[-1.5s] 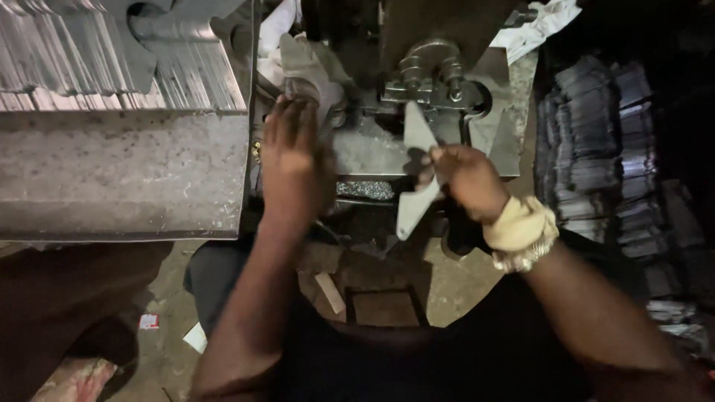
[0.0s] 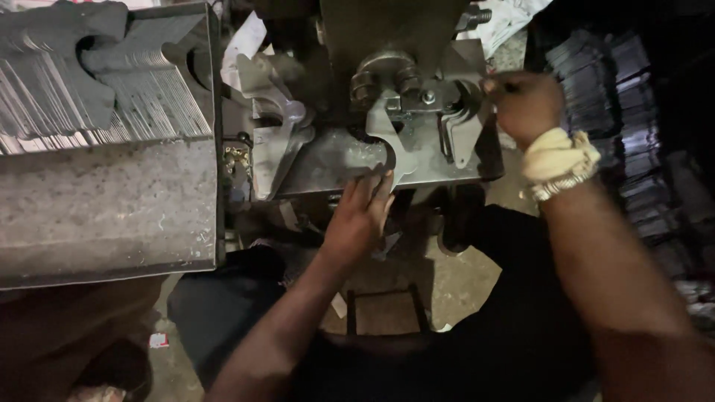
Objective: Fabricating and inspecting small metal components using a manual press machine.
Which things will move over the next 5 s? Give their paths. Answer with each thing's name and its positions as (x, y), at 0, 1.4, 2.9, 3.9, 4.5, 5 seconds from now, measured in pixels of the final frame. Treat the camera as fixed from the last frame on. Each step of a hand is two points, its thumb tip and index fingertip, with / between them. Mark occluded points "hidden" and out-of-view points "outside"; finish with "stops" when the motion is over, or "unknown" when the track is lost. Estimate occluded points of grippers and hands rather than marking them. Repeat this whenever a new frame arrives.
flat notched metal plate: (480, 108) (459, 99) hidden hidden hidden hidden
flat notched metal plate: (402, 154) (389, 166) (472, 100) (460, 99) (460, 99) hidden
flat notched metal plate: (290, 114) (290, 114) (401, 156) (395, 164) (400, 165) (506, 137)
flat notched metal plate: hidden hidden (286, 112) (286, 112) (306, 127) (403, 156)
left hand: (392, 201)/(390, 170) (286, 153)/(264, 129) (390, 204)/(388, 172) (279, 157)/(263, 126) (293, 171)/(290, 141) (391, 198)/(390, 168)
right hand: (483, 85)/(487, 80) (389, 137)/(379, 149) (481, 91)/(482, 76) (391, 141)/(381, 152) (394, 138)/(385, 151) (507, 123)/(502, 122)

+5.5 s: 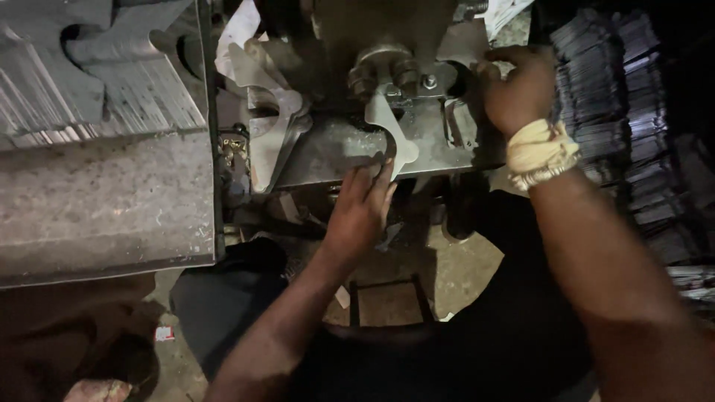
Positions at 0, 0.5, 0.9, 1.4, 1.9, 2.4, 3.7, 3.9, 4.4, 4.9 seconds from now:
flat notched metal plate: (403, 148) (400, 149) (411, 165) (400, 157) (436, 167) (493, 91) (485, 84) stops
flat notched metal plate: (286, 104) (286, 104) (286, 104) (281, 104) (397, 154) (405, 151) (401, 171) (388, 191) (408, 169) (398, 156)
left hand: (394, 190)/(391, 158) (392, 202)/(393, 182) (285, 162)/(274, 129) (293, 149)/(269, 119) (380, 201)/(386, 170) (394, 192)/(392, 161) (284, 153)/(269, 122) (278, 150)/(269, 119) stops
right hand: (487, 66)/(493, 56) (403, 189)/(385, 161) (407, 147)/(398, 161) (395, 128)/(385, 139) (439, 153)/(435, 153) (496, 66)/(499, 61) (395, 143)/(388, 156) (384, 167)/(378, 178) (408, 150)/(398, 162) (397, 130)/(387, 142)

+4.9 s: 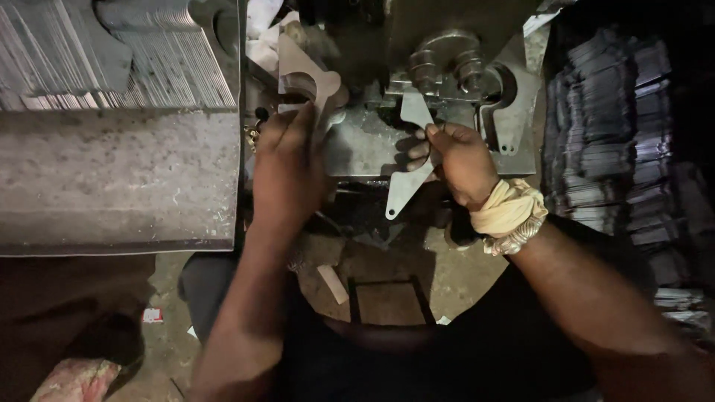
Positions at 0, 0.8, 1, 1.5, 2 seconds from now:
flat notched metal plate: (431, 154) (451, 160) (479, 169) (534, 93) (545, 95)
flat notched metal plate: (324, 86) (436, 167) (433, 148) (438, 147) (444, 141)
left hand: (314, 139)/(312, 105) (405, 213)/(419, 182) (414, 193)/(419, 162) (423, 188)/(428, 159) (429, 189)/(436, 164)
right hand: (431, 127)/(418, 139) (439, 135)/(436, 147) (486, 155)/(478, 155) (539, 69)/(538, 63) (455, 178)/(444, 141)

